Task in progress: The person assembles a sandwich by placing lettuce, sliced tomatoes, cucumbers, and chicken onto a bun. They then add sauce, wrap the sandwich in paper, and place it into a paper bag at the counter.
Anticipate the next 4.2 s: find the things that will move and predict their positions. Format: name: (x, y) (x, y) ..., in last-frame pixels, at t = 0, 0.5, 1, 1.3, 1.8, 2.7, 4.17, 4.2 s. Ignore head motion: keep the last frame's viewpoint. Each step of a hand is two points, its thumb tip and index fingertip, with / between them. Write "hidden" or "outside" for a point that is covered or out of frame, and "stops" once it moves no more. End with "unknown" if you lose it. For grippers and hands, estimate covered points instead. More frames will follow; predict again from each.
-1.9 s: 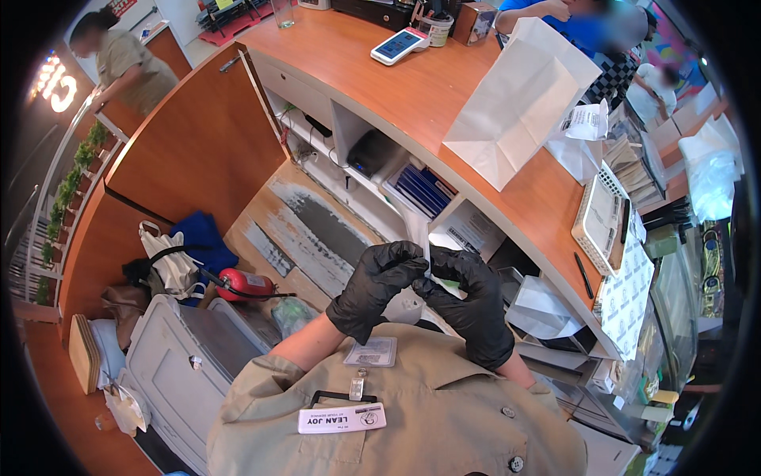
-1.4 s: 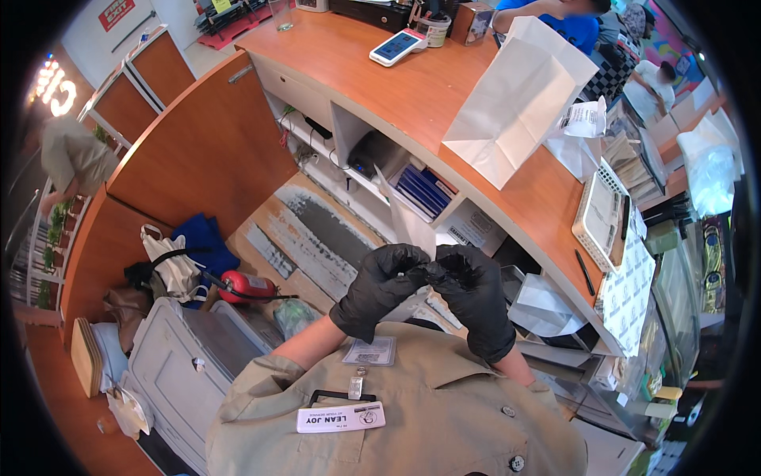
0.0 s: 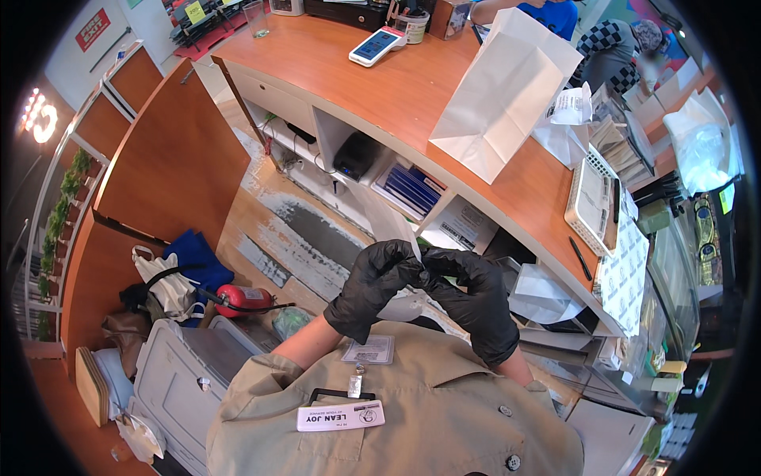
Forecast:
translucent plastic bag: (395, 228) (404, 252) (428, 293) (553, 253) (635, 315) (654, 323) (572, 325) (563, 329)
small green and white packet: hidden hidden hidden hidden (691, 283) (710, 291) hidden hidden
left hand: (415, 268)/(417, 263) (405, 256)/(411, 251) (444, 243)/(449, 231) (570, 311)/(608, 292) (623, 259)/(625, 260) (645, 290)/(642, 289) (585, 280)/(596, 262) (573, 288)/(586, 269)
right hand: (423, 284)/(429, 255) (428, 266)/(429, 244) (450, 251)/(454, 244) (617, 279)/(621, 273) (688, 290)/(686, 286) (683, 263)/(679, 252) (585, 293)/(573, 285) (571, 304)/(556, 299)

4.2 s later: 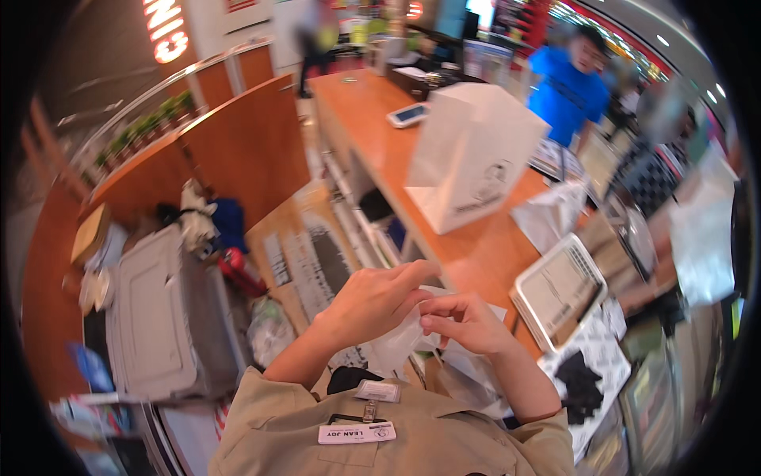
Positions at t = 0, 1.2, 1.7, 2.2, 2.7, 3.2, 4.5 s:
translucent plastic bag: (402, 339) (297, 267) (255, 221) (224, 217) (203, 205) (247, 221) (259, 199)
left hand: (421, 293)/(431, 272) (248, 228)/(250, 229) (210, 198)/(208, 199) (170, 208)/(171, 204) (98, 279)/(98, 279) (99, 326)/(105, 325) (94, 323)/(92, 324)
right hand: (427, 324)/(417, 315) (263, 218)/(268, 212) (250, 157)/(248, 155) (195, 189)/(191, 194) (165, 164)/(165, 164) (197, 198)/(201, 195) (210, 186)/(216, 182)

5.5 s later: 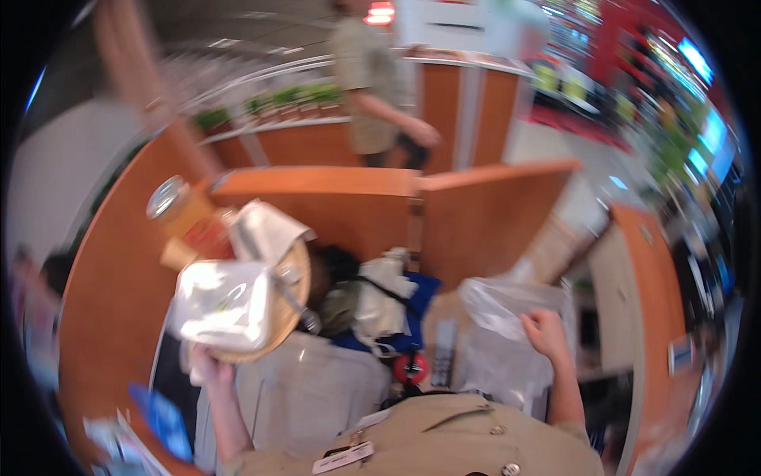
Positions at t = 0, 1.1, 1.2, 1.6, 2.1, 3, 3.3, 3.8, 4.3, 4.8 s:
translucent plastic bag: (509, 339) (667, 397) (666, 411) stops
round wooden plate: (252, 300) (651, 362) (662, 354) (677, 353) (673, 368) (655, 412) (649, 421) stops
orange drink can: (190, 220) (703, 309) (709, 306) (718, 319) (716, 338) (701, 383) (694, 392) (693, 391) hidden hidden
clear lidded food container: (222, 305) (672, 355) (681, 348) (700, 348) (699, 369) (689, 416) hidden hidden hidden (671, 411)
wrapped black straw: (289, 297) (677, 378) (681, 374) (689, 376) (684, 394) (665, 432) (659, 438) stops
wooden fork: hidden (687, 353) (693, 347) (700, 355) (696, 370) (676, 407) (670, 414) stops
brown paper napkin: (268, 232) (691, 366) (697, 362) (704, 369) (700, 383) (682, 419) (676, 425) (673, 425) (685, 422) (685, 422)
silver coin: (290, 274) (657, 387) (664, 383) hidden hidden hidden hidden hidden hidden hidden
left hand: (208, 338)/(209, 318) (629, 332)/(637, 328) (642, 326)/(648, 322) (661, 334)/(669, 323) (658, 349)/(664, 343) (645, 394)/(644, 384) (633, 406)/(637, 397) (633, 401)/(632, 398) (652, 384)/(648, 383) (681, 372)/(682, 369)

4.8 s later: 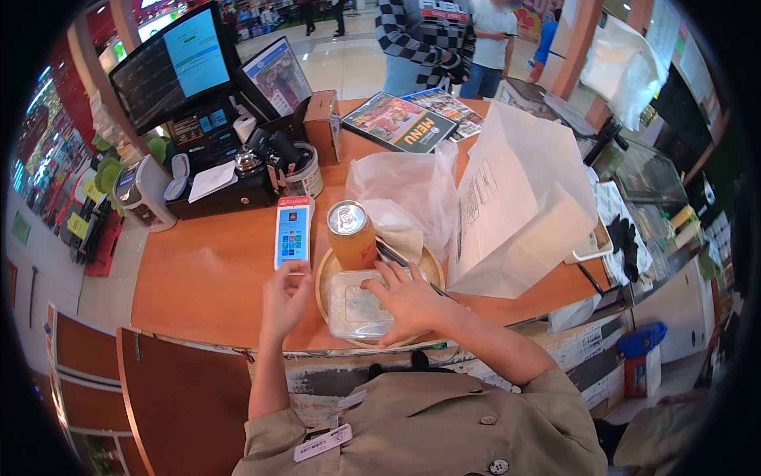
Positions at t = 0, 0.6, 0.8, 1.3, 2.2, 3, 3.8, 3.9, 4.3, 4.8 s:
translucent plastic bag: (402, 196) (393, 191) (386, 195) (366, 187) (380, 173) (380, 85) (480, 106) (455, 86) (475, 197) (436, 127)
large white printed paper bag: (521, 205) (551, 203) (561, 215) (555, 212) (555, 212) (555, 212) (597, 190) (620, 162) (524, 92) (607, 237)
clear lidded food container: (364, 305) (392, 304) stops
brown paper napkin: (403, 244) (403, 244) (403, 244) hidden hidden (397, 225) (410, 231) stops
left hand: (306, 274)/(304, 264) (459, 214)/(460, 197) (445, 193)/(442, 186) (429, 148)/(436, 134) (412, 84)/(392, 86) outside (459, 85)/(457, 25) (466, 116)/(440, 52) (466, 178)/(449, 100) (412, 127)/(382, 63)
right hand: (382, 335)/(375, 281) (470, 267)/(481, 238) (471, 276)/(476, 251) (379, 332)/(348, 285) (392, 262)/(391, 248) (404, 254)/(396, 243) (657, 200)/(664, 178) (705, 183)/(710, 163) (586, 123)/(583, 113) (665, 220)/(664, 200)

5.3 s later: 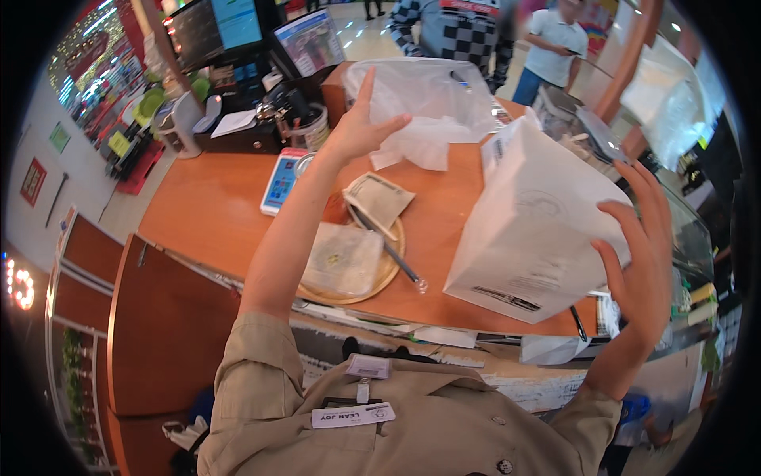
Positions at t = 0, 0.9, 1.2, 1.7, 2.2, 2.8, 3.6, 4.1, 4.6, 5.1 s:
translucent plastic bag: (426, 109) (382, 108) (365, 134) stops
clear lidded food container: (341, 259) (340, 219) (591, 92) hidden hidden hidden hidden hidden (502, 262) hidden
wrapped black straw: (390, 251) (390, 251) (390, 251) (390, 251) (390, 243) (355, 280) (356, 287) (350, 254) stops
wooden fork: (370, 215) (370, 215) (370, 215) (370, 215) (370, 215) (370, 215) (367, 215) (542, 208) (514, 259) hidden
brown paper napkin: (379, 199) (379, 199) (379, 199) (379, 199) (379, 199) (390, 214) (376, 207) (530, 201) (501, 252) hidden
left hand: (398, 124)/(372, 76) (317, 121)/(326, 106) (455, 171)/(495, 156) (484, 183)/(496, 169) (396, 264)/(406, 257) (353, 307)/(372, 300) (357, 306)/(371, 289) (354, 267)/(354, 242) (451, 308)/(439, 246) (485, 254)/(481, 253)
right hand: (605, 243)/(617, 235) (363, 304)/(375, 204) (617, 140)/(607, 62) (531, 273)/(513, 229) (514, 233)/(514, 222) (411, 197)/(424, 192) (376, 231)/(382, 220) (580, 188)/(576, 184) (651, 272)/(673, 208) (558, 283)/(557, 274)

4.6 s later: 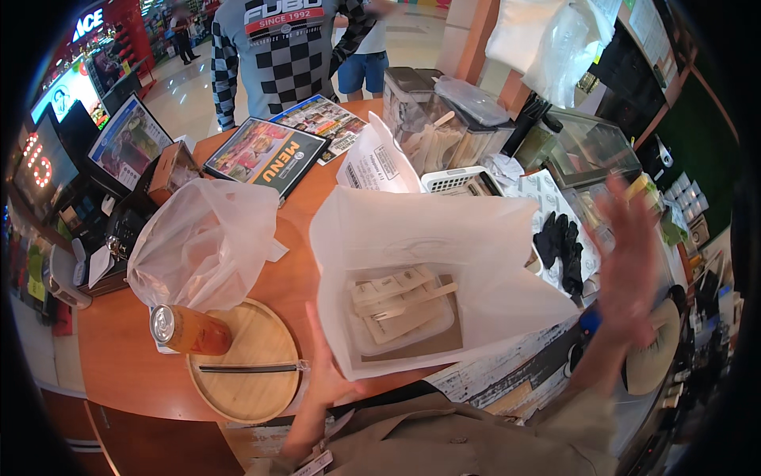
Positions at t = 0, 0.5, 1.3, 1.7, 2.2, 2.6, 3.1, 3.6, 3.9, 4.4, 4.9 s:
large white printed paper bag: (428, 280) (431, 271) (439, 326) (430, 330) (426, 345) (425, 354) (425, 348) (424, 352) (418, 351) (403, 370) (437, 334)
left hand: (367, 389)/(329, 321) (372, 332)/(370, 326) (389, 338)/(385, 330) (364, 333)/(341, 306) (423, 365)/(414, 318) (403, 374)/(378, 366) (405, 360)/(396, 356) (405, 380)/(405, 351) (393, 370)/(395, 353) (412, 355)/(387, 353) (154, 260)/(168, 237)
right hand: (588, 329)/(606, 206) (473, 317)/(469, 304) (500, 294)/(501, 283) (499, 281)/(492, 263) (468, 337)/(462, 314) (472, 339)/(470, 334) (447, 340)/(443, 330) (447, 370)/(430, 349) (447, 350)/(440, 336) (423, 369)/(439, 338) (471, 320)/(475, 309)

